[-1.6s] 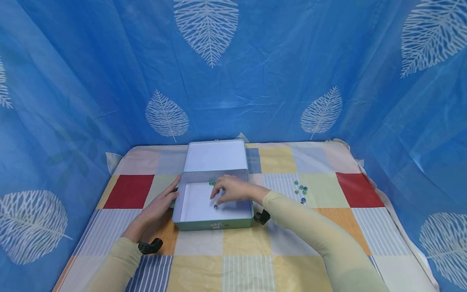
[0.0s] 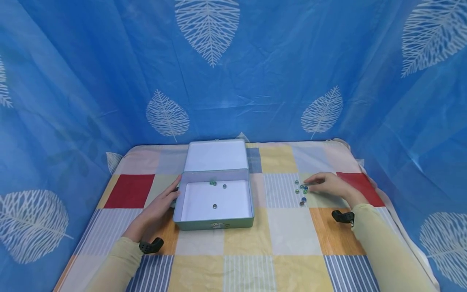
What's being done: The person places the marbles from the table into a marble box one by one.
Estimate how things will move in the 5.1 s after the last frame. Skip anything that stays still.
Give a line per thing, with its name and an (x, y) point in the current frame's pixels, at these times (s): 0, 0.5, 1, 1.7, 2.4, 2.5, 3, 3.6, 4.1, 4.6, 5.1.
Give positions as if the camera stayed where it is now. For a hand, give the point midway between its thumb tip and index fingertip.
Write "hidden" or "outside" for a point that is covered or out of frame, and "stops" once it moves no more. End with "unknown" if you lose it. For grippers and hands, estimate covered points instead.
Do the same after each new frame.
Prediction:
blue glass marble: (306, 187) (306, 187) (305, 187) (305, 187) (306, 187) (306, 187) (306, 187) (306, 187) (306, 187) (305, 184) (301, 173)
right hand: (309, 187) (309, 188) (308, 188) (307, 189) (308, 189) (308, 189) (308, 189) (308, 189) (308, 189) (308, 186) (304, 175)

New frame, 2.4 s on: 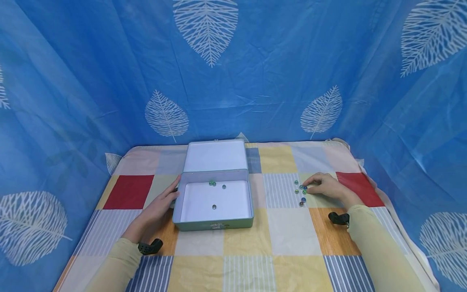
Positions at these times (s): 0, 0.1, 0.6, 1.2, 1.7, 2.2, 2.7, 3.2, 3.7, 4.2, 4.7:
blue glass marble: (305, 187) (305, 187) (305, 187) (306, 187) (305, 187) (305, 184) (300, 173) (274, 169) (237, 180) (221, 190) (219, 196)
right hand: (307, 189) (307, 190) (307, 189) (307, 190) (307, 189) (308, 186) (303, 176) (275, 169) (238, 181) (222, 192) (220, 199)

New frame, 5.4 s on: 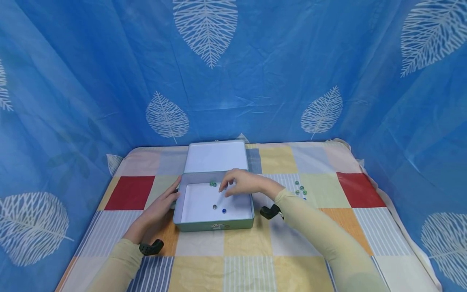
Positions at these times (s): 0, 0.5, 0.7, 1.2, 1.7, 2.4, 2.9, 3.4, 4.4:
right hand: (224, 194) (250, 176) (264, 170) (292, 173) (300, 180) stops

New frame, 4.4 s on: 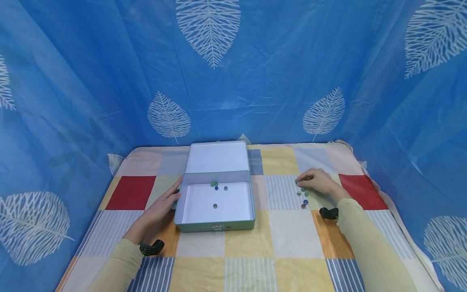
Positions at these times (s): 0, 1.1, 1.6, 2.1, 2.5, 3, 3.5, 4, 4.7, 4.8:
green glass marble: (297, 182) (296, 173) (280, 168) (260, 168) (244, 171) (230, 178) (223, 181) (223, 186) stops
right hand: (299, 184) (298, 175) (282, 170) (261, 171) (246, 176) (231, 183) (223, 188) (222, 191) stops

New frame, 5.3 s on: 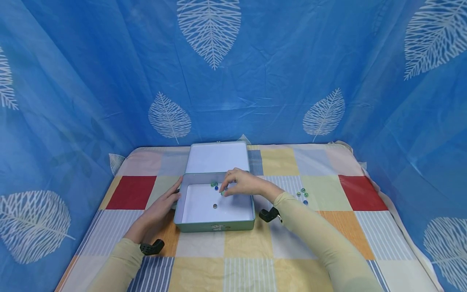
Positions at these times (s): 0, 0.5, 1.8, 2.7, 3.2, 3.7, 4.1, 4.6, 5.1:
green glass marble: (222, 193) (206, 187) stops
right hand: (223, 194) (227, 190) (309, 190) (306, 190) stops

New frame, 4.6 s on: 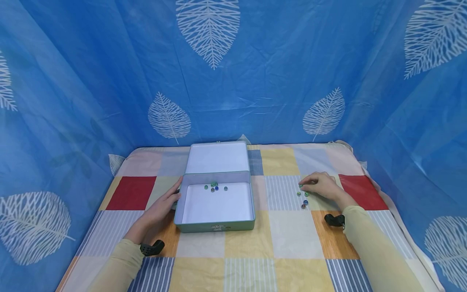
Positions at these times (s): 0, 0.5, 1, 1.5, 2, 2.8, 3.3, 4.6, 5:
green glass marble: (301, 186) (301, 186) (301, 185) (301, 183) (295, 171) (262, 170) (245, 174) (220, 190) (220, 194)
right hand: (302, 187) (303, 187) (303, 187) (304, 183) (296, 171) (263, 171) (246, 175) (220, 192) (221, 196)

